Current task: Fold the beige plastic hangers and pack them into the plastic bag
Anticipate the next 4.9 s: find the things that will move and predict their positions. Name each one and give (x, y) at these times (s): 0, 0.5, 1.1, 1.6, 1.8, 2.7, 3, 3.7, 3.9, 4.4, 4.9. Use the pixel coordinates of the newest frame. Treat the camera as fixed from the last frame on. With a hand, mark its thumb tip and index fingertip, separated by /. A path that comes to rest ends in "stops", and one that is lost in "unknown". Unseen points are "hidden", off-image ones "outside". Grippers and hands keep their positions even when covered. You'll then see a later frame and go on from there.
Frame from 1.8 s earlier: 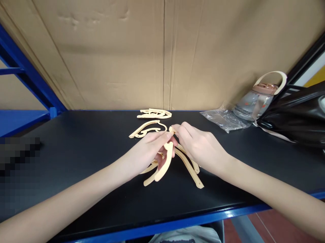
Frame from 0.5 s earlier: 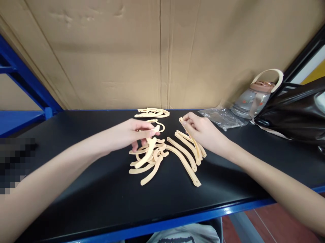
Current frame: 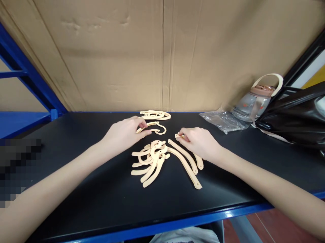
beige folding plastic hanger: (150, 127) (148, 127) (179, 140) (172, 139) (171, 141) (217, 163) (178, 165) (169, 137) (167, 144) (168, 153) (157, 168)
left hand: (153, 132)/(145, 131) (145, 130)/(141, 133) (176, 144)/(177, 149) (173, 133)/(168, 147) (174, 134)/(169, 148) (157, 134)/(158, 133) (172, 138)/(169, 149) (170, 133)/(167, 142) (172, 138)/(169, 150) (172, 141)/(166, 154) (173, 143)/(164, 158)
right hand: (180, 136)/(182, 139) (178, 135)/(179, 138) (177, 122)/(171, 127) (177, 134)/(173, 136) (181, 138)/(175, 140) (187, 124)/(183, 124) (187, 125)/(190, 122) (171, 141)/(171, 136) (174, 142)/(173, 142) (176, 147)/(177, 151) (185, 127)/(185, 132)

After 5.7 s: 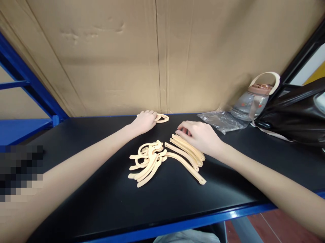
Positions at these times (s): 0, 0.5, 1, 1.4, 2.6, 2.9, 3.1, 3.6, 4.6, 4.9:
beige folding plastic hanger: (154, 117) (161, 105) (164, 144) (169, 138) (134, 132) (128, 137) stops
beige folding hanger arm: hidden hidden hidden hidden (182, 124) (168, 125) (162, 126) (164, 141) (169, 150) (169, 154)
left hand: (157, 120)/(157, 121) (155, 103)/(157, 106) (170, 131)/(163, 141) (176, 124)/(171, 130) (147, 126)/(143, 127) (165, 124)/(166, 133) (158, 127)/(159, 127) (170, 135)/(169, 144) (170, 142)/(165, 157) (170, 143)/(165, 159)
right hand: (179, 131)/(181, 133) (178, 123)/(178, 109) (173, 137)/(173, 138) (183, 131)/(180, 134) (189, 109)/(190, 108) (186, 117)/(190, 115) (180, 129)/(183, 128) (170, 141)/(170, 135) (173, 144)/(173, 146) (173, 147)/(173, 150)

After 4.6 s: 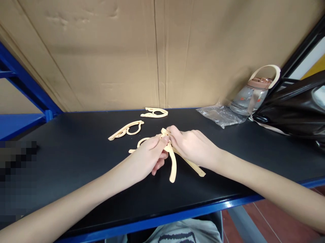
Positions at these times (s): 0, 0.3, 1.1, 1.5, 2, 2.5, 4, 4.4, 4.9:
beige folding plastic hanger: (126, 130) (126, 130) (126, 130) (133, 121) (111, 106) (126, 113) (163, 132) (166, 137) (211, 158)
beige folding hanger arm: (169, 144) (169, 147) (163, 162) stops
left hand: (169, 135)/(165, 150) (170, 136)/(165, 152) (145, 127)/(140, 122) (130, 121)/(134, 120) (106, 106)/(113, 105) (123, 115)/(127, 108) (160, 131)/(156, 139) (172, 135)/(164, 150) (164, 137)/(155, 137)
right hand: (173, 137)/(173, 139) (173, 141)/(172, 143) (176, 130)/(180, 133) (178, 127)/(178, 130) (174, 131)/(172, 134) (173, 133)/(172, 136) (171, 132)/(168, 131) (180, 134)/(179, 142) (187, 117)/(181, 111)

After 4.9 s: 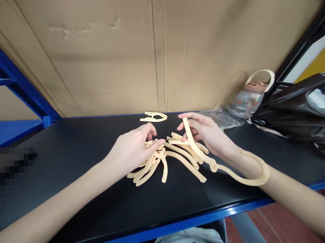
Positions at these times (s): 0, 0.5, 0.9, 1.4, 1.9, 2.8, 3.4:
beige folding plastic hanger: (212, 164) (161, 127) (160, 146) (167, 142) (195, 148) hidden hidden
left hand: (164, 142)/(155, 143) (157, 126)/(158, 134) (172, 139)/(164, 154) (172, 138)/(173, 154) (179, 148)/(185, 160) (162, 125)/(159, 115) (154, 121)/(159, 120)
right hand: (186, 122)/(180, 116) (185, 120)/(185, 117) (171, 141)/(162, 134) (174, 138)/(165, 128) (182, 126)/(172, 121) (183, 128)/(179, 128) (180, 132)/(177, 132)

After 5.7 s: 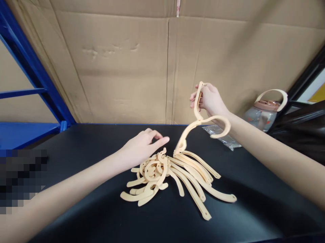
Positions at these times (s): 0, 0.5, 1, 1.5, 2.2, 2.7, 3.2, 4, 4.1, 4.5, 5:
beige folding plastic hanger: (200, 122) (173, 156) (175, 168) (170, 171) hidden hidden (199, 169) (215, 167) hidden (195, 164) hidden
left hand: (170, 138)/(165, 144) (180, 157)/(165, 158) (182, 159)/(179, 177) (185, 160)/(172, 179) (181, 166)/(178, 125) (193, 151)/(187, 139) (186, 157)/(182, 172) (191, 153)/(185, 169) (189, 155)/(182, 173) (177, 150)/(173, 168) (172, 150)/(160, 164)
right hand: (202, 82)/(199, 84) (204, 133)/(197, 119) (178, 160)/(181, 163) (193, 163)/(187, 163) (192, 140)/(186, 157) (192, 145)/(191, 148) (189, 159)/(189, 162) (186, 149)/(186, 159) (187, 148)/(185, 161) (184, 149)/(188, 161) (188, 148)/(190, 162)

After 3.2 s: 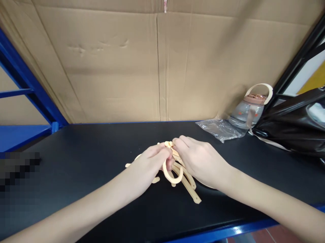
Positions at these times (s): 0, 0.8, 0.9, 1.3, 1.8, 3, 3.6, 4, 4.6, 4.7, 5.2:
beige folding plastic hanger: (172, 155) (174, 152) (173, 153) (168, 147) (179, 148) (176, 157) (167, 137) (155, 138) (163, 157) (164, 156) (167, 159)
left hand: (173, 150)/(170, 164) (178, 146)/(172, 161) (176, 148)/(170, 165) (166, 144)/(161, 161) (160, 144)/(149, 158) (164, 149)/(160, 159) (162, 144)/(159, 153) (157, 139)/(155, 152) (167, 152)/(168, 166) (167, 152)/(167, 166) (172, 151)/(166, 169)
right hand: (178, 152)/(178, 155) (174, 143)/(175, 152) (175, 141)/(174, 154) (173, 143)/(177, 154) (176, 141)/(179, 155) (177, 141)/(174, 145) (187, 141)/(179, 143) (169, 160)/(162, 137) (171, 151)/(173, 161) (171, 150)/(174, 163) (175, 149)/(175, 153)

